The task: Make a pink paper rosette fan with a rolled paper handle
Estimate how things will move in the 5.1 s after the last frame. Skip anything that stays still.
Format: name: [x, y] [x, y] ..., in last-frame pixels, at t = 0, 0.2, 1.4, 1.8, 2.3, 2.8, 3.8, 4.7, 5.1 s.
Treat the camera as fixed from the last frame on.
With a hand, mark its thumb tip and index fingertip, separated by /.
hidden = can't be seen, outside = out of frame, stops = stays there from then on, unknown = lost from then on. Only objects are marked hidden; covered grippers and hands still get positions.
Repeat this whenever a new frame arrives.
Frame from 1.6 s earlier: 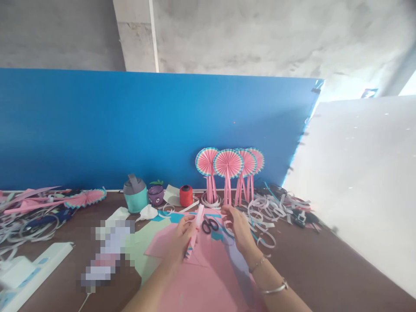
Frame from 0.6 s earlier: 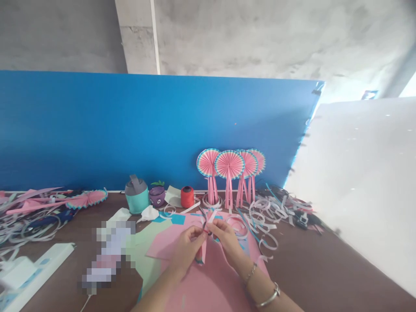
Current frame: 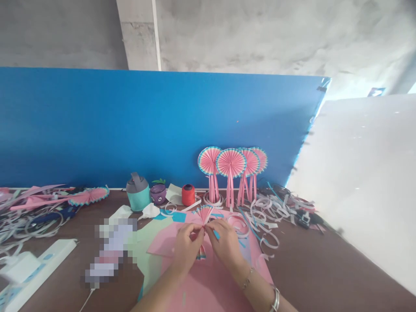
right hand: [208, 227]/[204, 232] [209, 226]/[205, 233] [211, 228]/[208, 237] [212, 229]/[208, 237] [212, 230]/[209, 236] [211, 229]/[208, 237] [208, 226]/[212, 234] stops

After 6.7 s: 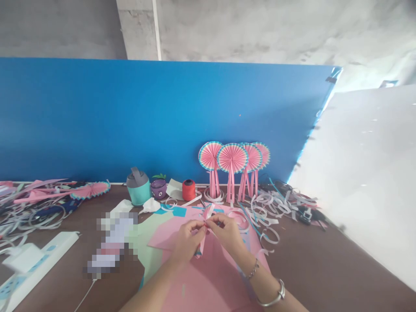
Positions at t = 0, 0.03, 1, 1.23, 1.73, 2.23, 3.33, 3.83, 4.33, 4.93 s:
white tape backing strip: [211, 211] [211, 211] [210, 213] [210, 212] hidden hidden hidden hidden [212, 213] [251, 197]
right hand: [209, 222]/[207, 227] [209, 222]/[207, 227] [211, 222]/[208, 228] [210, 222]/[208, 227] [210, 223]/[208, 229] [210, 222]/[209, 229] [211, 228]/[207, 231] [212, 225]/[210, 230] [216, 217]/[216, 219] [248, 200]/[247, 201]

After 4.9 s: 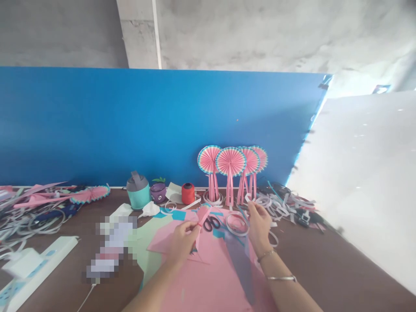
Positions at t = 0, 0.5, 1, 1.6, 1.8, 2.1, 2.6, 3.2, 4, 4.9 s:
pink pleated paper fan with blue edge: [199, 225] [192, 218] [184, 213] [184, 214] [186, 215] [192, 220] [204, 229] [206, 235] [200, 232] [199, 239]
left hand: [201, 226]/[201, 229] [193, 216]/[193, 217] [188, 215]/[185, 213] [187, 214]/[185, 213] [189, 215]/[187, 215] [195, 218]/[193, 220] [205, 228]/[204, 235] [204, 229]/[204, 235] [198, 227]/[204, 227] [199, 232]/[202, 240]
right hand: [246, 203]/[246, 204] [203, 250]/[193, 234] [221, 214]/[221, 221] [217, 219]/[218, 228] [220, 218]/[220, 222] [213, 220]/[211, 219] [205, 228]/[207, 228] [205, 230]/[205, 230] [204, 229]/[201, 227] [205, 230]/[206, 235]

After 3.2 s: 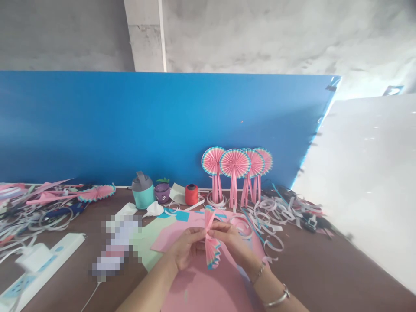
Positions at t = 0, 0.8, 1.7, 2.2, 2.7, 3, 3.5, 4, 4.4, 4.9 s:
pink pleated paper fan with blue edge: [210, 237] [204, 233] [203, 240] [202, 239] [201, 240] [200, 239] [200, 239] [199, 237] [202, 229] [207, 232]
left hand: [208, 230]/[208, 237] [202, 228]/[208, 228] [203, 234]/[206, 241] [201, 232]/[203, 237] [201, 232]/[203, 241] [202, 232]/[203, 242] [201, 232]/[202, 241] [201, 230]/[203, 238] [200, 223]/[205, 225] [205, 226]/[210, 230]
right hand: [209, 232]/[209, 232] [208, 230]/[205, 229] [209, 231]/[210, 236] [210, 232]/[209, 239] [210, 234]/[209, 242] [209, 233]/[208, 241] [210, 233]/[209, 242] [211, 233]/[211, 241] [210, 241]/[205, 224] [210, 240]/[206, 233]

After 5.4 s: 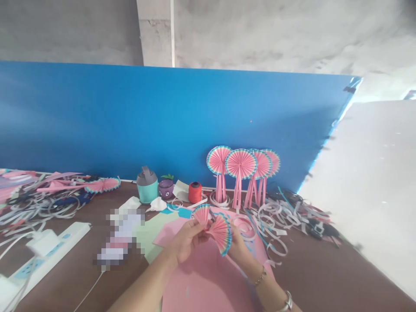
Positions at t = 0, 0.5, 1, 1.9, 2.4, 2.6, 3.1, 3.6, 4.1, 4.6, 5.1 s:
pink pleated paper fan with blue edge: [211, 230] [212, 229] [215, 226] [214, 226] [214, 224] [213, 224] [213, 224] [204, 220] [203, 221] [206, 226] [206, 228]
left hand: [208, 221]/[211, 226] [207, 219]/[208, 234] [215, 230]/[214, 235] [210, 226]/[214, 232] [211, 226]/[216, 231] [211, 226]/[217, 229] [209, 220]/[216, 225] [201, 214]/[200, 221] [203, 215]/[199, 220] [206, 220]/[203, 227] [206, 222]/[204, 229]
right hand: [212, 232]/[210, 229] [214, 230]/[216, 238] [216, 229]/[218, 237] [216, 230]/[215, 239] [214, 231]/[208, 229] [215, 233]/[209, 234] [216, 231]/[209, 229] [217, 228]/[212, 226] [220, 227]/[216, 222] [225, 221]/[222, 222] [225, 222]/[222, 220]

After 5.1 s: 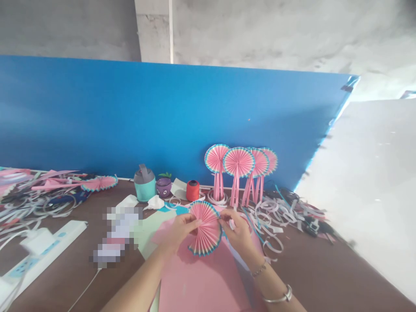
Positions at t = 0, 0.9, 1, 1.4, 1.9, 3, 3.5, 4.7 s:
pink pleated paper fan with blue edge: [203, 226] [204, 226] [202, 223] [202, 224] [202, 224] [205, 225] [205, 225] [197, 221]
left hand: [203, 220]/[201, 227] [202, 218]/[202, 224] [202, 217]/[200, 224] [203, 218]/[198, 225] [203, 218]/[198, 224] [207, 220]/[202, 226] [208, 221]/[202, 226] [198, 215]/[192, 222]
right hand: [222, 220]/[219, 217] [223, 220]/[220, 224] [222, 220]/[220, 224] [217, 222]/[215, 225] [216, 224]/[215, 231] [212, 226]/[210, 231] [212, 227]/[210, 233] [217, 223]/[213, 225]

